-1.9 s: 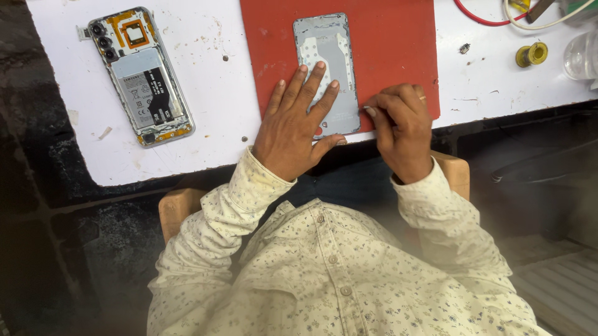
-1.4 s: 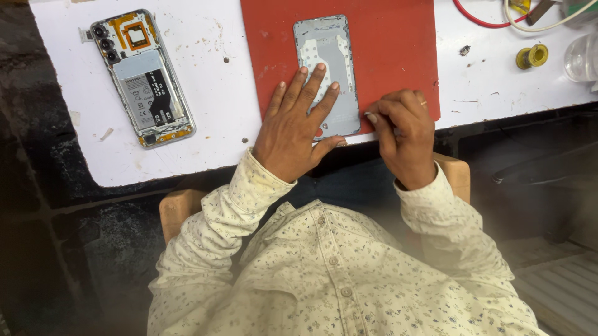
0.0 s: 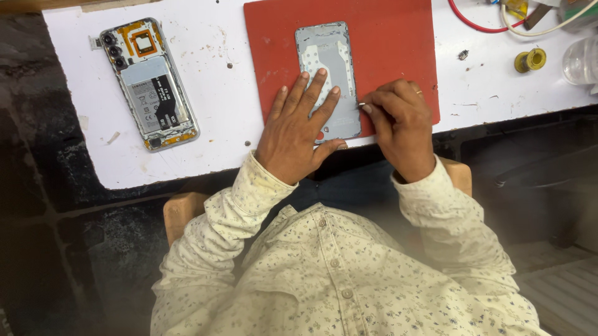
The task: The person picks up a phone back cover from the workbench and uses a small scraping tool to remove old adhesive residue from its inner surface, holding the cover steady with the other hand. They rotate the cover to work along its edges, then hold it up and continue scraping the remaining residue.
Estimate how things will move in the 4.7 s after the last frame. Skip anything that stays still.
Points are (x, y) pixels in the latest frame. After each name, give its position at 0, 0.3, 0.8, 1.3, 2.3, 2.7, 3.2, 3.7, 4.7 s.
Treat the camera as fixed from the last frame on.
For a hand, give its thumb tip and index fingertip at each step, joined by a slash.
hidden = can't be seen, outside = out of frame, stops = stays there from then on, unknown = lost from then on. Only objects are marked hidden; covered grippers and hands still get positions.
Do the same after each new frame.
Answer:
grey phone back cover: (328, 82) (328, 83) (328, 82) (328, 82) (328, 82) (329, 81) (327, 77) (311, 61) (343, 81)
small metal scraper blade: (363, 104) (361, 89) (365, 95) (361, 97) (357, 88) (360, 96) (393, 71) (396, 88) (400, 66)
left hand: (343, 145)/(337, 89) (343, 145)/(337, 89) (344, 145)/(337, 90) (343, 145)/(337, 89) (343, 144)/(337, 90) (342, 143)/(338, 88) (323, 143)/(329, 105) (293, 104)/(289, 75) (325, 140)/(323, 100)
right hand: (369, 101)/(367, 97) (368, 91)/(366, 87) (370, 95)/(369, 92) (368, 97)/(367, 93) (365, 89)/(365, 85) (366, 93)/(367, 90) (396, 73)/(394, 68) (395, 91)/(398, 86) (405, 71)/(404, 66)

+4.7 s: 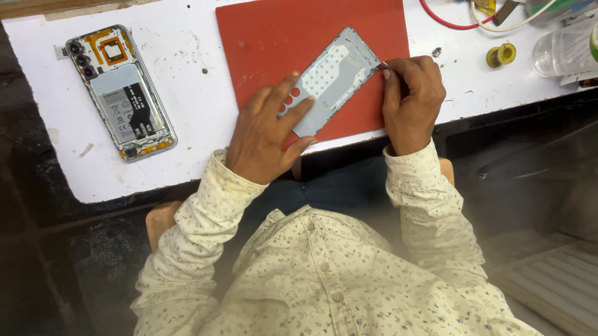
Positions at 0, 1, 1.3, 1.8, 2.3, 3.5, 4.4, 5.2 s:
grey phone back cover: (327, 83) (329, 88) (328, 88) (329, 88) (328, 87) (328, 87) (313, 81) (314, 81)
small metal scraper blade: (384, 65) (382, 74) (372, 86) (381, 79) (362, 97) (368, 88) hidden (410, 53)
right hand: (390, 70)/(388, 66) (386, 81)/(385, 74) (381, 88)/(379, 81) (383, 87)/(382, 80) (371, 99)/(369, 92) (375, 93)/(374, 86) (356, 84)/(357, 45) (361, 96)/(348, 65)

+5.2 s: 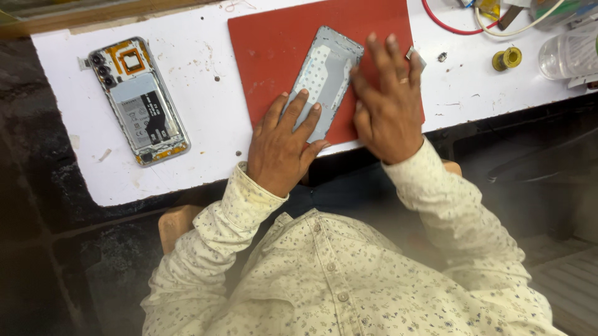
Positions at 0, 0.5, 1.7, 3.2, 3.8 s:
right hand: (368, 101)/(354, 71) (372, 103)/(353, 74) (379, 70)/(378, 45) (364, 51)/(373, 51) (364, 49)/(373, 51)

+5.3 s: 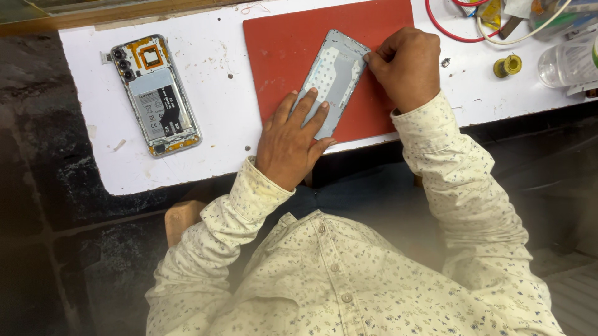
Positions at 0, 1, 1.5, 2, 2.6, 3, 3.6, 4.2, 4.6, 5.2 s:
right hand: (364, 48)/(376, 51) (368, 55)/(366, 53) (364, 48)/(370, 43) (408, 30)/(408, 33) (456, 55)/(457, 53) (373, 61)/(376, 59) (374, 56)/(380, 51) (510, 42)/(497, 41) (383, 67)/(374, 60) (384, 66)/(376, 61)

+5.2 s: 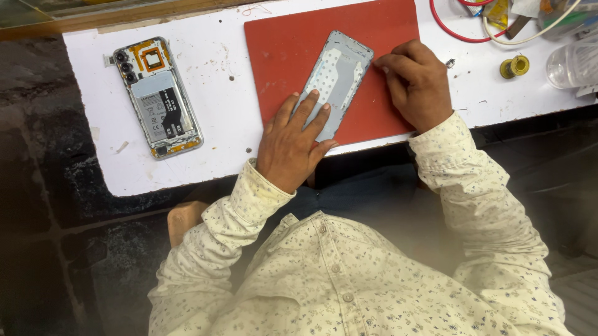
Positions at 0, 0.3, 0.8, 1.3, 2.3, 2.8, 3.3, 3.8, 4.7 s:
right hand: (386, 67)/(379, 62) (381, 74)/(372, 69) (380, 67)/(373, 65) (377, 68)/(371, 67) (386, 68)/(379, 72) (374, 80)/(367, 78) (373, 79)/(366, 81) (375, 77)/(367, 79) (364, 79)/(372, 67)

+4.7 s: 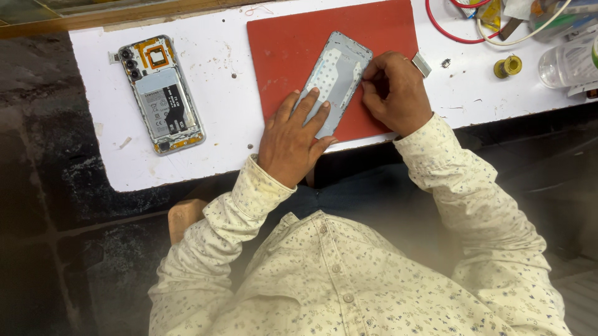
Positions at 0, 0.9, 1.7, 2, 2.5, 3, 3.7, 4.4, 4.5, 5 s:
grey phone back cover: (332, 90) (332, 90) (316, 93) (320, 91) (323, 95) stops
small metal scraper blade: (421, 64) (421, 64) (417, 63) (419, 61) (357, 73) (352, 78) (354, 81) (352, 87) (352, 88) (353, 83)
left hand: (335, 142)/(325, 106) (336, 142)/(327, 105) (346, 147)/(317, 104) (337, 157)/(329, 101) (340, 157)/(335, 103) stops
right hand: (363, 80)/(371, 69) (364, 83)/(365, 68) (427, 75)/(432, 60) (418, 69)/(425, 47) (363, 76)/(358, 69) (360, 79)/(360, 76) (362, 83)/(360, 80) stops

